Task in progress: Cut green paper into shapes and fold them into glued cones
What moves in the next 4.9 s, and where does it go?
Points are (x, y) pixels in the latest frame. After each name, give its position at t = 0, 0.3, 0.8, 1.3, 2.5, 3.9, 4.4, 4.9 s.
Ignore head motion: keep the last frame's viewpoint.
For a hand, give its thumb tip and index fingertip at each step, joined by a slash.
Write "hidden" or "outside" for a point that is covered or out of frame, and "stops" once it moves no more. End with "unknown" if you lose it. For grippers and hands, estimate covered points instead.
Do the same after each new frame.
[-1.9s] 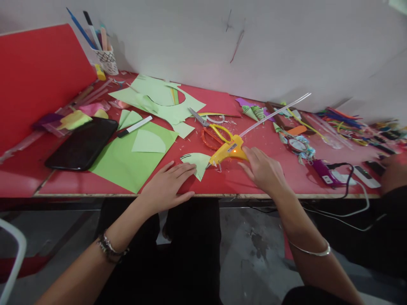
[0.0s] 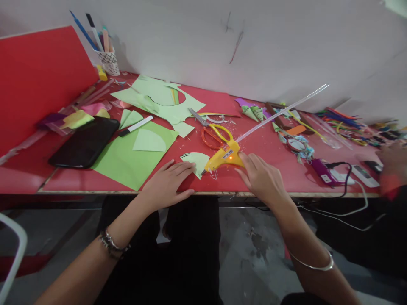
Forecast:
yellow hot glue gun: (227, 155) (226, 155) (228, 154) (233, 145) (267, 130) (255, 127) stops
right hand: (237, 168)/(238, 154) (237, 170)/(238, 155) (237, 168)/(239, 153) (241, 158)/(243, 145) (265, 143)/(270, 136) (254, 140)/(261, 134) (249, 158)/(255, 153) (243, 162)/(246, 158)

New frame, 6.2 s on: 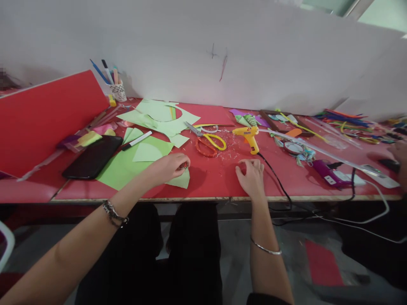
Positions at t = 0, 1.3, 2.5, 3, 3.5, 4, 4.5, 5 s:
light green paper cone with black-lined edge: (181, 178) (186, 174) (182, 175) (187, 164) (181, 133) (180, 134) (178, 134) (181, 147)
left hand: (184, 168)/(188, 169) (188, 182)/(182, 180) (168, 181)/(170, 162) (153, 149)/(155, 137) (178, 139)/(182, 150) (172, 135)/(177, 151) (174, 136)/(173, 151) (177, 141)/(169, 149)
right hand: (239, 167)/(240, 164) (239, 167)/(239, 165) (188, 177)/(186, 168) (188, 164)/(186, 161) (178, 135)/(180, 138) (177, 138)/(177, 140) (180, 137)/(178, 128) (181, 136)/(180, 139)

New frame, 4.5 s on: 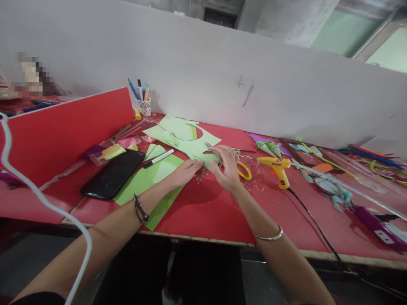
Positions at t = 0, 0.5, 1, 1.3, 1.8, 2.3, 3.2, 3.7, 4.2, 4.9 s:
light green paper cone with black-lined edge: (209, 159) (210, 173) (209, 178) (210, 180) (209, 181) (209, 182) (203, 179) (206, 176) (206, 174) (209, 168)
left hand: (205, 160)/(201, 177) (206, 166)/(196, 174) (207, 168)/(198, 176) (205, 165)/(197, 175) (203, 166)/(194, 173) (203, 165)/(196, 172) (202, 160)/(190, 171) (206, 167)/(191, 173) (208, 171)/(194, 178) (206, 167)/(194, 176)
right hand: (211, 162)/(208, 152) (212, 161)/(209, 164) (209, 164)/(211, 169) (207, 165)/(209, 170) (206, 166)/(207, 171) (205, 168)/(207, 172) (204, 170)/(206, 176) (206, 166)/(205, 173) (207, 164)/(209, 171) (212, 158)/(215, 167)

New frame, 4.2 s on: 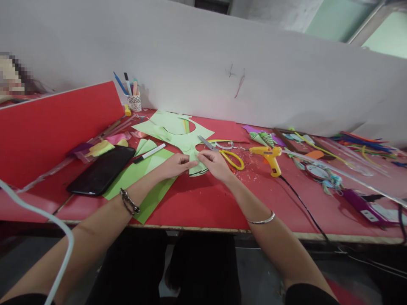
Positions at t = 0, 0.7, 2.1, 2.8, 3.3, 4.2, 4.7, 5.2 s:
light green paper cone with black-lined edge: (197, 166) (200, 159) (190, 173) (193, 166) (194, 160) (193, 170) (194, 169) (193, 165)
left hand: (198, 163)/(185, 171) (196, 159)/(185, 169) (191, 163)/(190, 167) (188, 161)/(187, 163) (183, 156)/(182, 159) (195, 159)/(187, 167) (197, 163)/(187, 167) (197, 159)/(186, 177)

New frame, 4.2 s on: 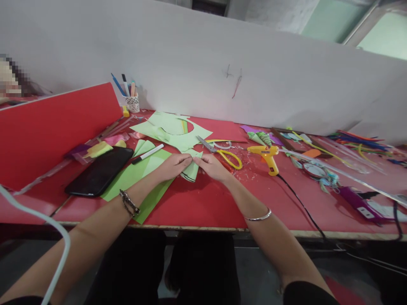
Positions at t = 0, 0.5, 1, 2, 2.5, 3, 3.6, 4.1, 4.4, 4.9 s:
light green paper cone with black-lined edge: (191, 170) (192, 169) (191, 165) (195, 169) (197, 166) (195, 158) (190, 145) (181, 140) (170, 137) (166, 135)
scissors with yellow and red handles: (218, 152) (218, 152) (218, 152) (218, 152) (218, 152) (218, 152) (214, 152) (214, 137) (215, 142) (208, 152)
left hand: (193, 159)/(185, 167) (195, 163)/(185, 167) (195, 159)/(184, 177) (196, 164)/(190, 176) (195, 160)/(190, 173) (192, 155)/(186, 167) (186, 149)/(184, 150) (179, 148)/(173, 146) (178, 140)/(181, 143) (176, 138)/(177, 144)
right hand: (192, 158)/(198, 168) (193, 158)/(199, 167) (193, 157)/(198, 166) (198, 164)/(198, 168) (205, 158)/(205, 163) (214, 151)/(213, 155) (217, 162)/(221, 157) (215, 151)/(218, 148) (212, 149)/(216, 151) (207, 160)/(217, 161)

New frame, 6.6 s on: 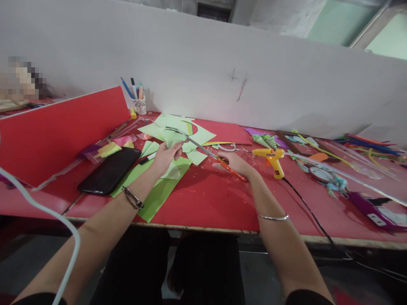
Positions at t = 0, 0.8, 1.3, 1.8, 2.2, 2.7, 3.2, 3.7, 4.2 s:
light green paper cone with black-lined edge: (174, 136) (173, 137) (174, 137) (173, 137) (175, 140) (176, 139) (178, 141) (179, 143) (181, 145)
left hand: (183, 142)/(183, 149) (183, 141)/(174, 156) (183, 142)/(180, 153) (182, 139)/(182, 151) (185, 142)/(184, 154) (181, 139)/(181, 155) (183, 141)/(182, 155) (186, 144)/(184, 160) (187, 146)/(183, 165)

